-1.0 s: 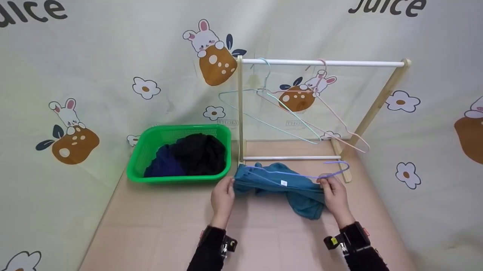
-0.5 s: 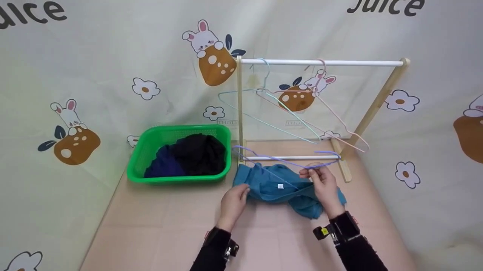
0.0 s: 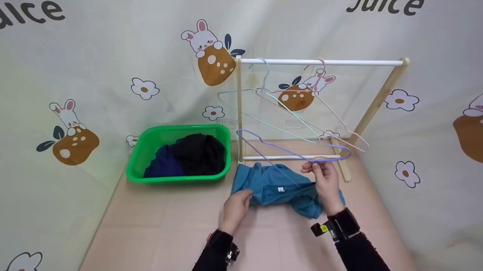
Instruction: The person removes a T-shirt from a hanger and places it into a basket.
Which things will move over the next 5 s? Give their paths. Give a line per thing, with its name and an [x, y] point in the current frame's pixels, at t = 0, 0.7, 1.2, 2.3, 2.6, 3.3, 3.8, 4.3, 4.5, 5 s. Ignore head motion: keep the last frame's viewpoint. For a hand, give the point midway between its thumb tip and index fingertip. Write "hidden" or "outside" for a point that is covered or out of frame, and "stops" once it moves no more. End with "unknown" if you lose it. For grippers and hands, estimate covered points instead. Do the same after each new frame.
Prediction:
teal T-shirt: [284, 187] [281, 189] [287, 192] [288, 191] [288, 191] [288, 191] [288, 192] [289, 193] [290, 192] [272, 182]
purple-blue wire hanger: [291, 161] [298, 143] [338, 121] [305, 103] [303, 104] [294, 106] stops
left hand: [249, 197] [249, 199] [237, 199] [251, 198] [251, 200] [254, 194] [249, 198] [247, 201] [247, 196] [239, 158]
right hand: [309, 164] [319, 153] [363, 134] [314, 90] [309, 91] [305, 110] [317, 128] [323, 148] [326, 155] [333, 168]

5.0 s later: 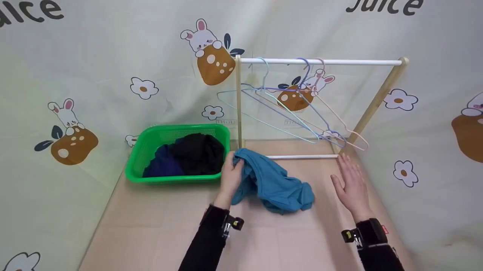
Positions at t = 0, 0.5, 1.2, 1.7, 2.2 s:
teal T-shirt: [272, 182] [216, 146] [179, 133] [175, 151] [172, 154]
left hand: [238, 158] [187, 108] [165, 99] [178, 168] [188, 176]
right hand: [332, 168] [337, 174] [337, 179] [338, 184] [333, 187]

